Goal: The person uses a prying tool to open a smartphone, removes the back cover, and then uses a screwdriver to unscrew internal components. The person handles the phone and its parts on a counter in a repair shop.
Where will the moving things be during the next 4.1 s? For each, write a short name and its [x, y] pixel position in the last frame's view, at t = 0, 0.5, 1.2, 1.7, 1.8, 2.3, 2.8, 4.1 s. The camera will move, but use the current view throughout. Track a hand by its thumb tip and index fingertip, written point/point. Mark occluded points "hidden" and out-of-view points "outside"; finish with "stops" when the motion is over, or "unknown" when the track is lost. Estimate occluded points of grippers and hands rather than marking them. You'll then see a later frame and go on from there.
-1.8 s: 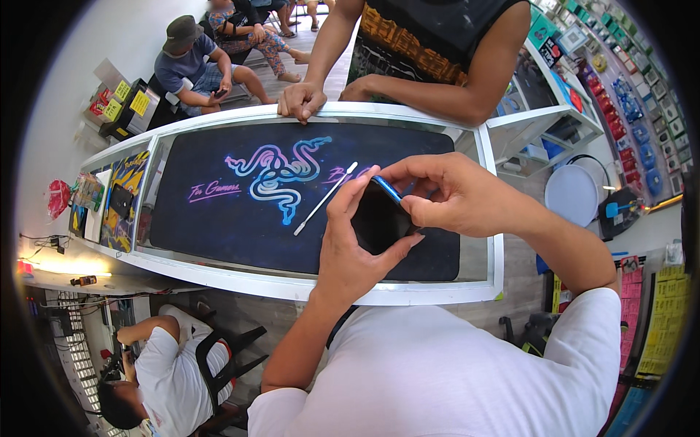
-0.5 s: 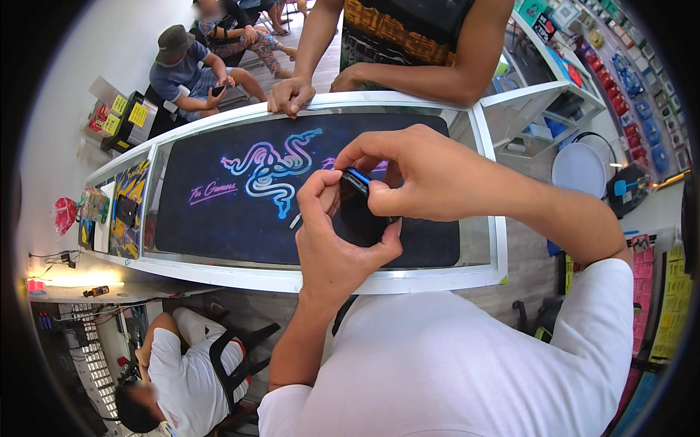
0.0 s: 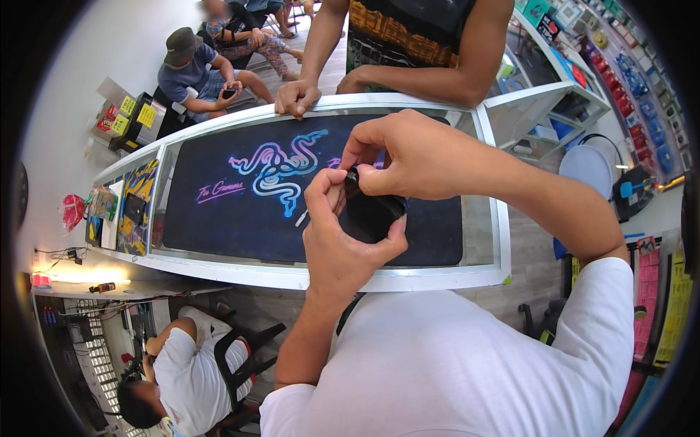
smartphone body: [370, 210] [356, 222] [375, 196] [353, 202] [351, 201] [353, 198] [354, 193] [354, 185]
phone back cover: hidden hidden [405, 183] [353, 200] [350, 199] [359, 196] [367, 189] [372, 179]
left hand: [399, 225]/[345, 170] [382, 228]/[326, 172] [365, 223]/[327, 195] [350, 207]/[339, 182] [353, 206]/[333, 179] [371, 212]/[320, 173] [377, 214]/[325, 170] [365, 208]/[337, 159]
right hand: [364, 180]/[362, 168] [346, 203]/[349, 175] [411, 213]/[397, 182] [397, 244]/[378, 208] [397, 245]/[377, 207] [382, 222]/[362, 179] [370, 190]/[353, 142] [373, 175]/[364, 150]

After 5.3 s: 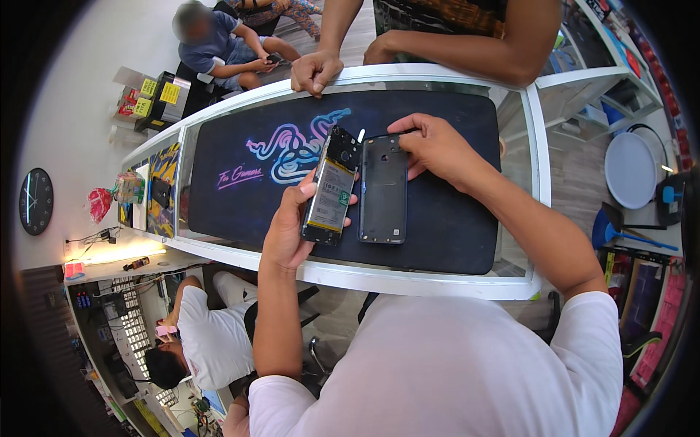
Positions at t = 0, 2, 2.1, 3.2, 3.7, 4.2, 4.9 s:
smartphone body: [330, 186] [460, 184] [458, 186] [439, 201] stops
phone back cover: [383, 190] [381, 143] stops
left hand: [310, 183]/[337, 162] [459, 196]/[428, 164] [456, 197]/[429, 165] [253, 336]/[255, 327] [190, 305]/[194, 297] [155, 287]/[155, 285] [152, 273]/[154, 271]
right hand: [397, 143]/[391, 135] [503, 154]/[493, 138] [505, 149]/[496, 135] [460, 241]/[457, 216] [198, 273]/[209, 271] [205, 199]/[216, 203] [204, 208]/[217, 207]

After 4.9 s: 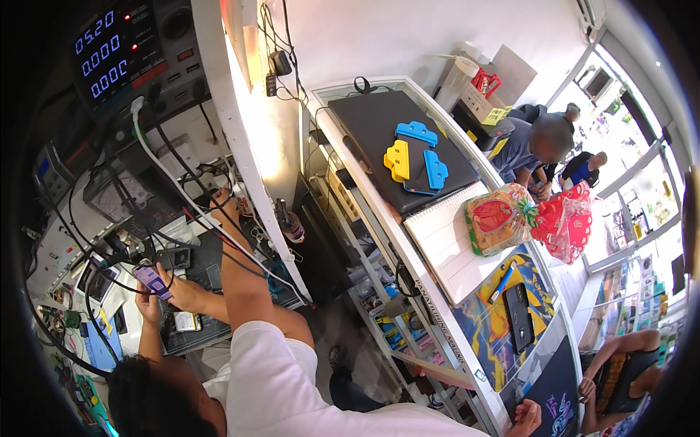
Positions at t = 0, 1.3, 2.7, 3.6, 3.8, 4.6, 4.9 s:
left hand: [220, 180]/[222, 180] [190, 205]/[189, 203] outside stops
right hand: [535, 404]/[524, 401] [529, 403]/[516, 399] outside outside outside outside outside

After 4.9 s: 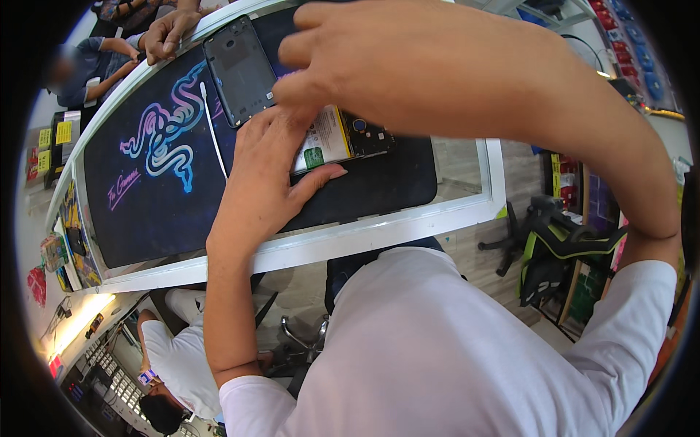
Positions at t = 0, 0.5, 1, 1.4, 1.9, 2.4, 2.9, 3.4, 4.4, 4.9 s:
thin metal screwdriver: hidden hidden hidden [352, 83] [379, 77] hidden hidden hidden hidden hidden
left hand: [333, 170]/[322, 101] [333, 173]/[321, 98] [336, 172]/[325, 97] [328, 161]/[324, 90] [349, 165]/[343, 97] [348, 168]/[333, 103] [347, 168]/[330, 104] [347, 165]/[331, 103] stops
right hand: [361, 90]/[325, 63] [365, 82]/[331, 59] [376, 80]/[342, 55] [388, 60]/[383, 49] [410, 64]/[412, 50] [388, 94]/[380, 67] [423, 90]/[417, 74] [378, 97]/[369, 68] [397, 81]/[387, 64] [395, 82]/[393, 67]

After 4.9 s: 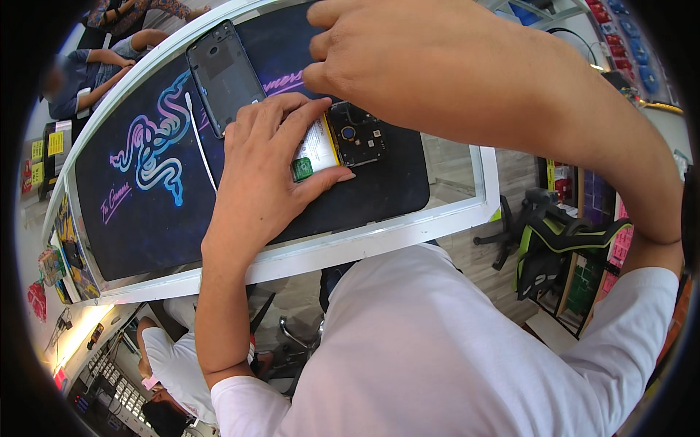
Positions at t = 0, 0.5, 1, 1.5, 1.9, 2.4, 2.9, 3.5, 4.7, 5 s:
smartphone body: [317, 145] [324, 145] [326, 135] [324, 140] [343, 148] [343, 148] [343, 148] [317, 145] stops
thin metal screwdriver: hidden [368, 53] [405, 63] [372, 86] hidden hidden hidden hidden [398, 89] [404, 85]
left hand: [338, 174]/[320, 108] [333, 110]/[331, 83] [354, 154]/[344, 92] [356, 166]/[341, 99] [359, 95]/[357, 72] [369, 84]/[352, 59] [353, 127]/[320, 74] [345, 174]/[318, 116] [339, 166]/[320, 117] [344, 140]/[336, 124]
right hand: [380, 89]/[378, 72] [385, 60]/[392, 53] [412, 63]/[419, 67] [404, 68]/[395, 60] [373, 86]/[332, 57] [361, 80]/[322, 48] [382, 76]/[354, 48] [381, 76]/[347, 53] [399, 108]/[417, 97] [380, 112]/[404, 100]

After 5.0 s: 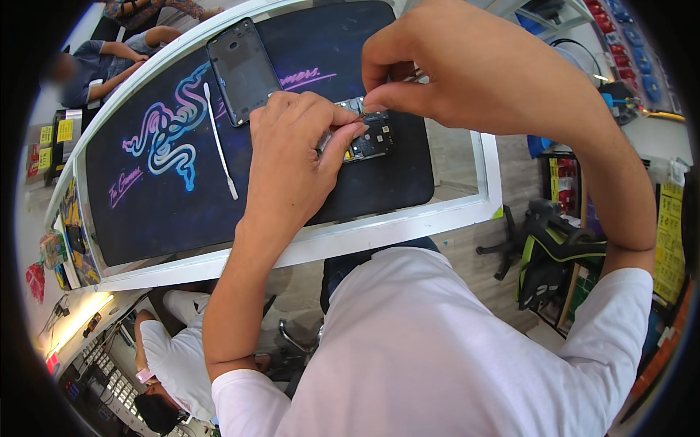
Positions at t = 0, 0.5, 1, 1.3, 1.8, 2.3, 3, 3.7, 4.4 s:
smartphone body: [328, 140] [322, 138] [335, 138] [334, 140] [341, 145] [364, 153] [364, 153] [364, 153] [320, 141]
thin metal screwdriver: [409, 79] [409, 70] [406, 81] [396, 87] hidden hidden hidden hidden [390, 86]
left hand: [353, 136]/[346, 120] [308, 123]/[299, 86] [366, 172]/[346, 101] [364, 170]/[345, 102] [374, 144]/[361, 105] [364, 110]/[349, 87] [375, 112]/[351, 61] [345, 134]/[323, 94] [328, 158]/[321, 104]
right hand: [388, 100]/[409, 94] [427, 77]/[421, 71] [409, 91]/[410, 81] [406, 92]/[406, 79] [393, 114]/[364, 90] [359, 123]/[304, 81] [376, 106]/[309, 50] [415, 102]/[411, 76] [412, 90]/[413, 87]

